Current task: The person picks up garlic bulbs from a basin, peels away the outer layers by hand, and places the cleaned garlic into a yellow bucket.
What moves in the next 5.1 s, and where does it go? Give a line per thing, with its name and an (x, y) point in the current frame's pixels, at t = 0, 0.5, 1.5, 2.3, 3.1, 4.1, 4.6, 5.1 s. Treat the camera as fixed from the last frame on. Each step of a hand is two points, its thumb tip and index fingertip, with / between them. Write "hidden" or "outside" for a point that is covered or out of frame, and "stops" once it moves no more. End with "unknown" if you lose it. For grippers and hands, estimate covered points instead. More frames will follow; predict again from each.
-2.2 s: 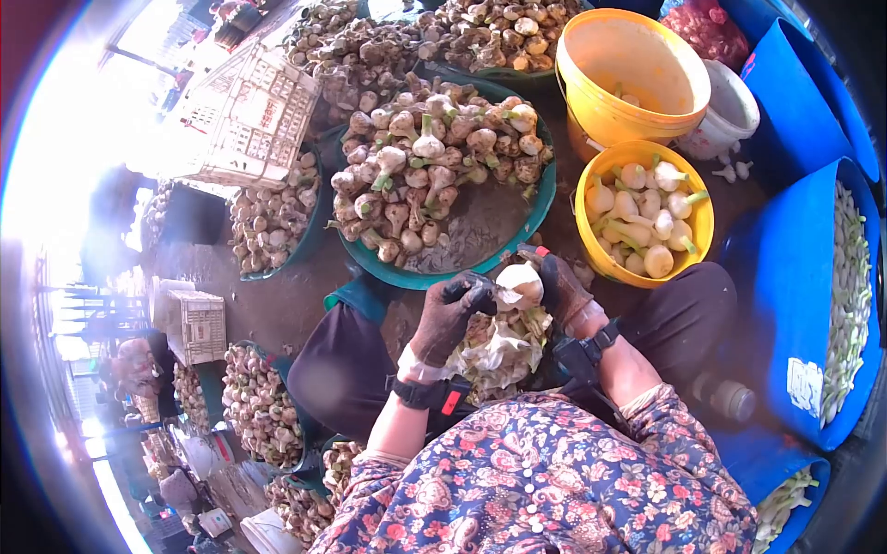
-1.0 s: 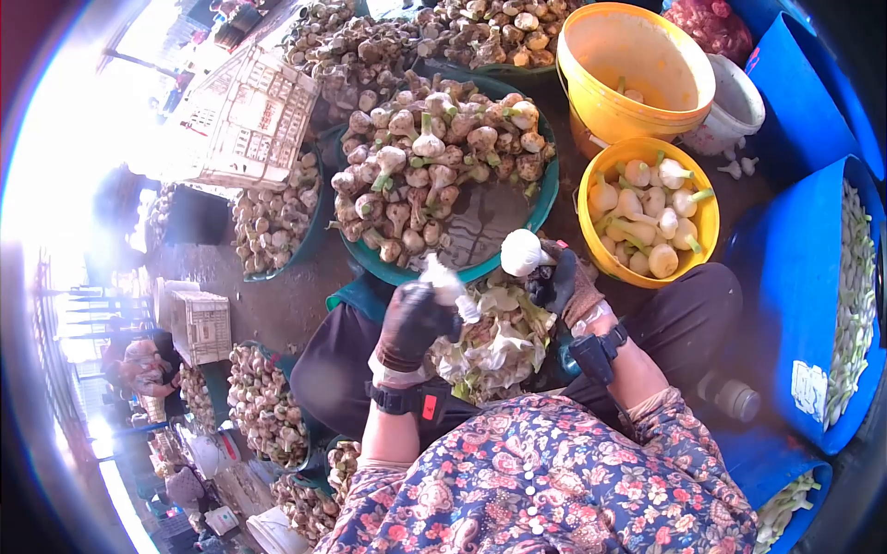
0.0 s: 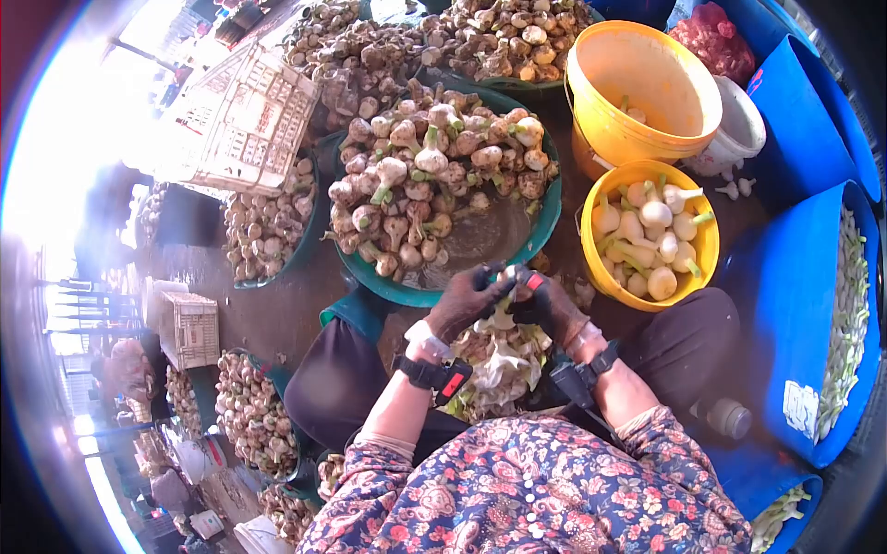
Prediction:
garlic bulb: (502, 283) (493, 306) (501, 310) (558, 248) (680, 226) stops
left hand: (513, 291)/(503, 270) (518, 329)/(497, 292) (490, 324)/(486, 297) (472, 345)/(469, 322) (498, 249)/(482, 235) (526, 303)/(510, 270) (515, 304)/(495, 265) (478, 304)/(482, 287)
right hand: (524, 263)/(508, 275) (508, 298)/(522, 301) (516, 307)/(496, 291) (597, 234)/(569, 238) (559, 242)/(531, 265) (529, 270)/(532, 286) (534, 264)/(523, 298) (516, 308)/(499, 276)

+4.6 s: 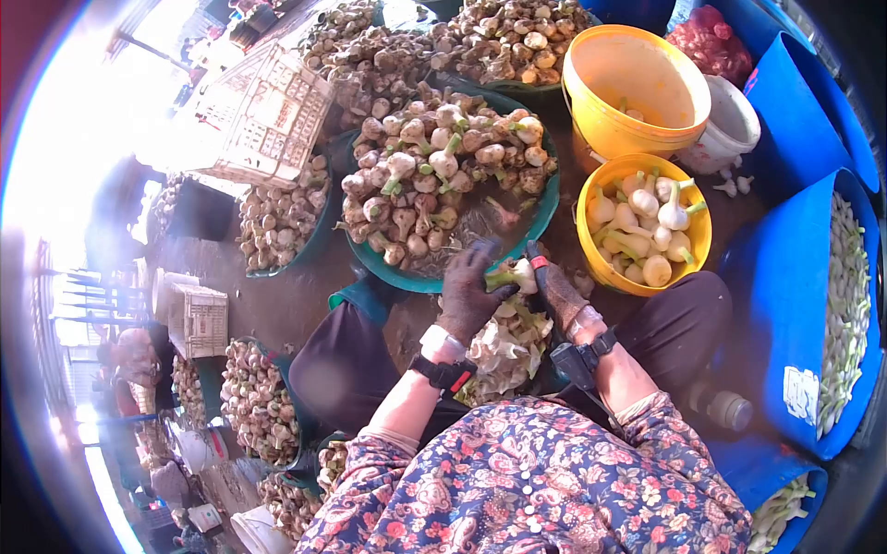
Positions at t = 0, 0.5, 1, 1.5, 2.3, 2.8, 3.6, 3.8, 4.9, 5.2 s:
garlic bulb: (521, 274) (489, 269) (533, 250) (542, 242) (684, 213) (693, 233) stops
small pinkish garlic bulb: (507, 217) (507, 217) (507, 217) (507, 217) (505, 216) (517, 264) (513, 280) (516, 284) (493, 290) (501, 297)
left hand: (512, 281)/(492, 244) (477, 283)/(481, 267) (489, 356)/(486, 347) (531, 240)/(525, 235) (506, 221)/(490, 213) (534, 272)/(521, 252) (504, 289)/(498, 261) (506, 288)/(503, 274) (472, 275)/(480, 280) (488, 301)/(487, 300)
right hand: (530, 246)/(520, 279) (511, 284)/(495, 251) (554, 238)/(542, 240) (564, 223)/(561, 238) (627, 205)/(581, 196) (527, 242)/(536, 254) (507, 276)/(502, 276) (511, 267)/(509, 278) (507, 296)/(493, 275) (504, 295)/(493, 279)

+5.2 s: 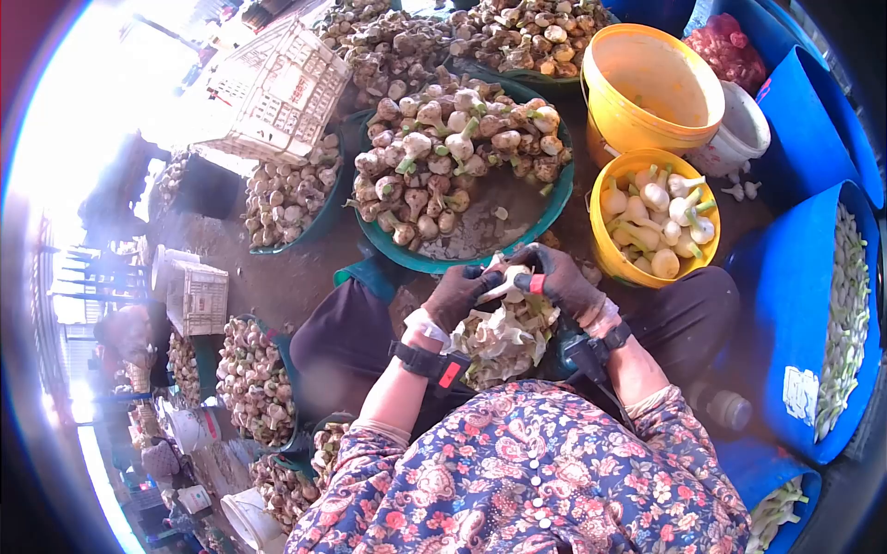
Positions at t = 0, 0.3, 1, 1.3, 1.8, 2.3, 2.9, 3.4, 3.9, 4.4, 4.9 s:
small pinkish garlic bulb: (514, 278) (513, 274) (526, 252) (534, 252) (522, 291) (627, 59) hidden hidden hidden hidden hidden
garlic bulb: hidden hidden hidden hidden hidden hidden hidden hidden (525, 256) (534, 270) (521, 277)
left hand: (502, 281)/(500, 281) (502, 297)/(505, 276) (515, 311)/(501, 285) (521, 318)/(521, 310) (500, 257)/(505, 260) (453, 217)/(438, 210) (479, 208)/(473, 210) (496, 234)/(477, 213) (541, 276)/(527, 240) (534, 284)/(504, 243) (499, 293)/(499, 278)
right hand: (520, 275)/(509, 259) (521, 281)/(509, 257) (545, 246)/(538, 236) (548, 240)/(540, 238) (522, 267)/(524, 273) (648, 152)/(601, 147) (553, 231)/(532, 254) (544, 235)/(535, 255) (534, 243)/(542, 253) (539, 238)/(523, 268) (527, 276)/(511, 258)

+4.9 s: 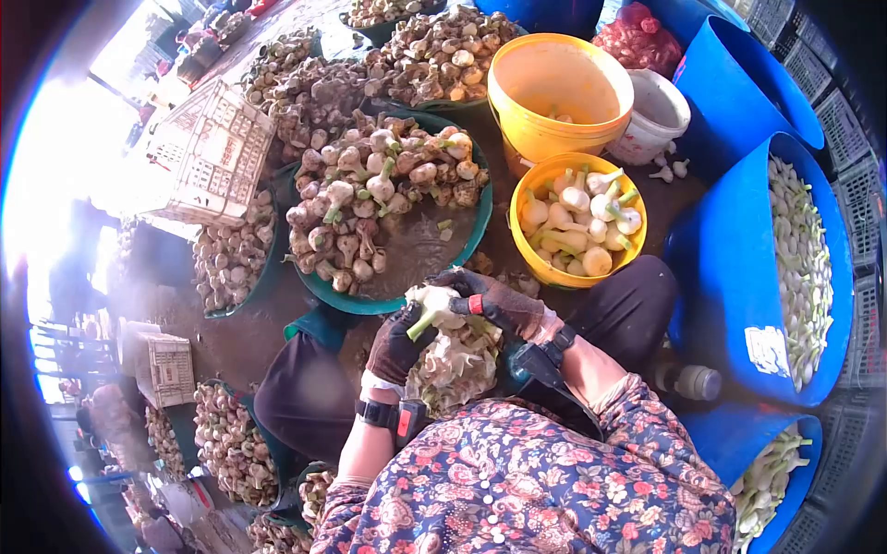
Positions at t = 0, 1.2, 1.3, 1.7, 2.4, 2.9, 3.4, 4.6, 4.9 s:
garlic bulb: (441, 306) (633, 211) (612, 209) (612, 209) hidden hidden hidden hidden hidden
large garlic bulb: (381, 186) (380, 185) (384, 183) (434, 268) (457, 299) (444, 306) (464, 301) (476, 262) (464, 272)
left hand: (432, 323)/(430, 309) (390, 191)/(360, 173) (391, 186)/(366, 170) (412, 247)/(432, 242) (467, 314)/(463, 289) (450, 323)/(441, 294) (452, 318)/(442, 287) (413, 328)/(407, 320) (439, 279)/(441, 280)
right hand: (450, 303)/(433, 288) (485, 248)/(474, 256) (474, 254)/(469, 265) (481, 241)/(483, 255) (453, 291)/(472, 285) (455, 290)/(458, 303) (459, 272)/(455, 305) (496, 244)/(483, 257) (479, 250)/(479, 260)

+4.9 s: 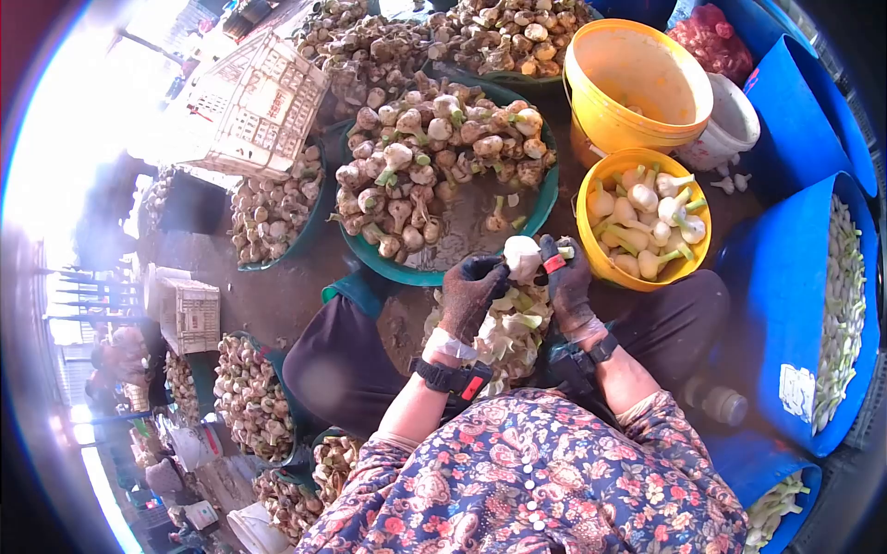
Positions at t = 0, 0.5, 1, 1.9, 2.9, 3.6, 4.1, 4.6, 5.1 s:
large garlic bulb: (523, 256) (586, 208) (641, 167) stops
small garlic bulb: (496, 220) (496, 220) (512, 218) (522, 296) (540, 258) (551, 175) hidden hidden hidden
garlic bulb: hidden hidden hidden hidden hidden hidden (497, 269) (500, 275) (513, 287)
left hand: (501, 263)/(502, 264) (485, 261)/(463, 242) (525, 240)/(515, 222) (509, 305)/(506, 278) (491, 351)/(477, 331) (441, 229)/(439, 205) (517, 288)/(489, 246) (509, 288)/(497, 256) (504, 295)/(499, 271)
right hand: (548, 238)/(545, 248) (607, 214)/(572, 212) (538, 233)/(537, 251) (508, 285)/(513, 280) (556, 242)/(539, 249) (596, 201)/(571, 197) (519, 243)/(514, 263) (529, 252)/(514, 262) (513, 255)/(502, 268)

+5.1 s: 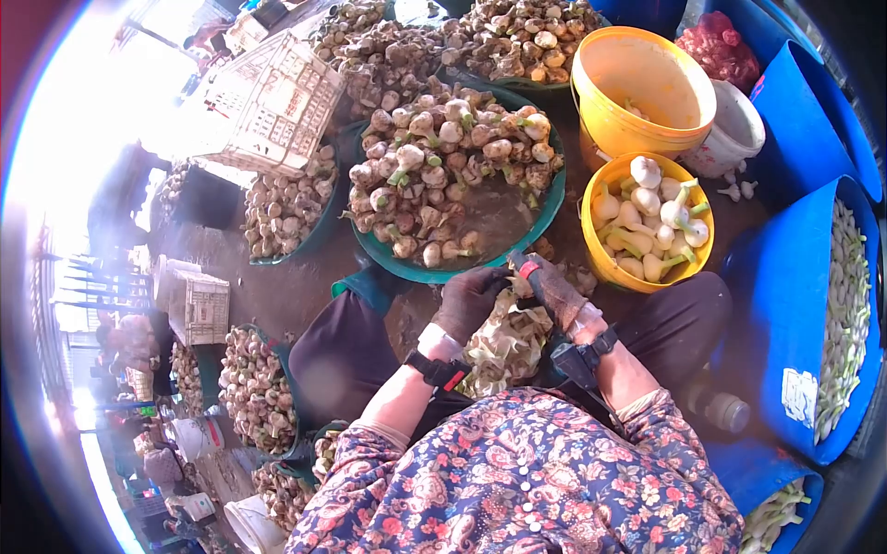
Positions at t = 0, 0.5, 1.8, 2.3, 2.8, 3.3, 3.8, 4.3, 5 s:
garlic bulb: (517, 284) (490, 274) (515, 273) (512, 265) (512, 259) (503, 265) (512, 257) (509, 272) (518, 272)
left hand: (508, 291)/(504, 268) (476, 275)/(483, 270) (500, 294)/(505, 278) (500, 273)/(500, 255) (491, 268)/(487, 275) (488, 266)/(490, 261) (482, 264)/(481, 262) (497, 275)/(485, 269) (492, 272)/(498, 262)
right hand: (517, 252)/(507, 265) (505, 280)/(497, 262) (524, 263)/(519, 252) (522, 265)/(514, 251) (524, 257)/(522, 242) (514, 271)/(508, 257) (525, 260)/(526, 247) (521, 266)/(521, 256) (541, 247)/(530, 248)

